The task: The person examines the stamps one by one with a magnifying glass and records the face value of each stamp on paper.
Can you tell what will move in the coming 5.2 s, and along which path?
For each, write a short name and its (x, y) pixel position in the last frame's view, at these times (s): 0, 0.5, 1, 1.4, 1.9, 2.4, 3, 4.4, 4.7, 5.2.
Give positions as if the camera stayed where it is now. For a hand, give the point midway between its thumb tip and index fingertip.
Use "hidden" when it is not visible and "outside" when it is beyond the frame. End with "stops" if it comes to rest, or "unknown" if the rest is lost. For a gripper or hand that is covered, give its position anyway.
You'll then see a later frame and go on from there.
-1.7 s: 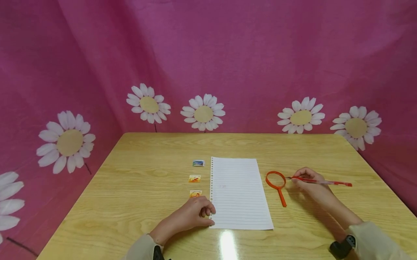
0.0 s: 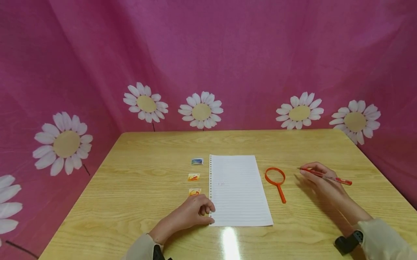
red ballpoint pen: (324, 176) (303, 182) (306, 188) (302, 190) stops
left hand: (216, 213) (216, 213) (216, 213) (216, 213) (216, 213) (212, 200) (196, 179) (195, 176) stops
right hand: (299, 168) (302, 164) (297, 166) (292, 168) (290, 170) (291, 169) (287, 175) (281, 191) (283, 190) (285, 186)

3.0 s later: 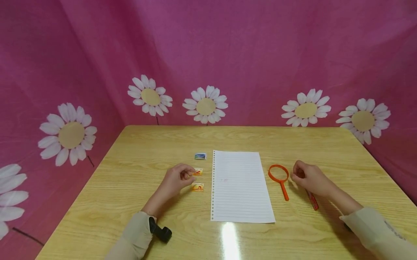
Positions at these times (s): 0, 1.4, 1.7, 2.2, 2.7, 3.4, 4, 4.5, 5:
orange-red magnifying glass: (281, 182) (282, 181) (283, 181) (285, 179) (283, 176) (279, 175) (270, 174) (262, 173) (252, 173)
right hand: (291, 173) (284, 188) (286, 188) (289, 184) (288, 181) (285, 179) (276, 178) (268, 177) (259, 176)

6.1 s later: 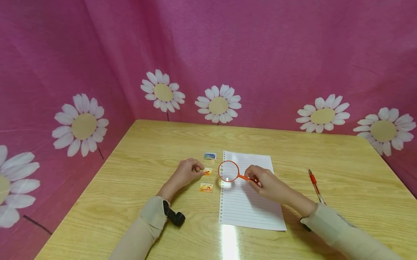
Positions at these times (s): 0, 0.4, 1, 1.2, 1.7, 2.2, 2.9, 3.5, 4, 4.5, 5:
orange-red magnifying glass: (239, 176) (232, 176) (228, 176) (227, 176) (226, 177) (226, 177) (232, 177) (241, 177) (249, 178) (257, 179) (266, 179)
right hand: (248, 177) (241, 177) (237, 177) (236, 177) (235, 177) (235, 177) (241, 177) (250, 179) (257, 180) (265, 181) (275, 182)

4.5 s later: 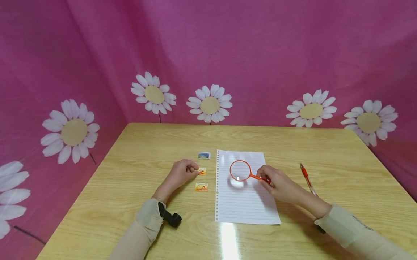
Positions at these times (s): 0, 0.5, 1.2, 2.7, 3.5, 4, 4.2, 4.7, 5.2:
orange-red magnifying glass: (251, 176) (260, 175) (271, 175) (292, 176) (293, 179) (292, 179) (291, 181) (289, 183) (288, 184)
right hand: (259, 177) (268, 177) (278, 178) (297, 180) (297, 182) (298, 185) (297, 188) (291, 192) (290, 192)

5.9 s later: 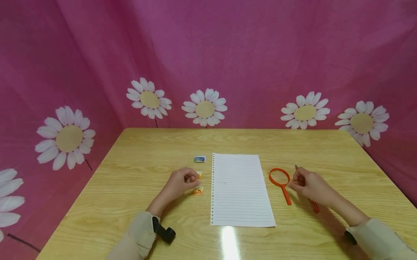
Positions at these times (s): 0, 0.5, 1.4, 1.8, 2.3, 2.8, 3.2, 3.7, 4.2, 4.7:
red ballpoint pen: (307, 188) (307, 188) (306, 189) (308, 189) (312, 188) (312, 192) (308, 179) (318, 157) (315, 176) (292, 174)
left hand: (202, 179) (214, 193) (219, 211) stops
right hand: (290, 181) (296, 173) (297, 170) (296, 167) (300, 171) (308, 176) (308, 169) (303, 165) (287, 172) (269, 174)

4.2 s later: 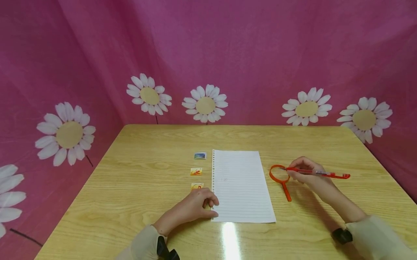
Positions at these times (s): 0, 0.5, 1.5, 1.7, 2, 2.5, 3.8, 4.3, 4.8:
red ballpoint pen: (316, 173) (292, 170) (264, 171) (262, 171) stops
right hand: (288, 168) (269, 171) (248, 175) stops

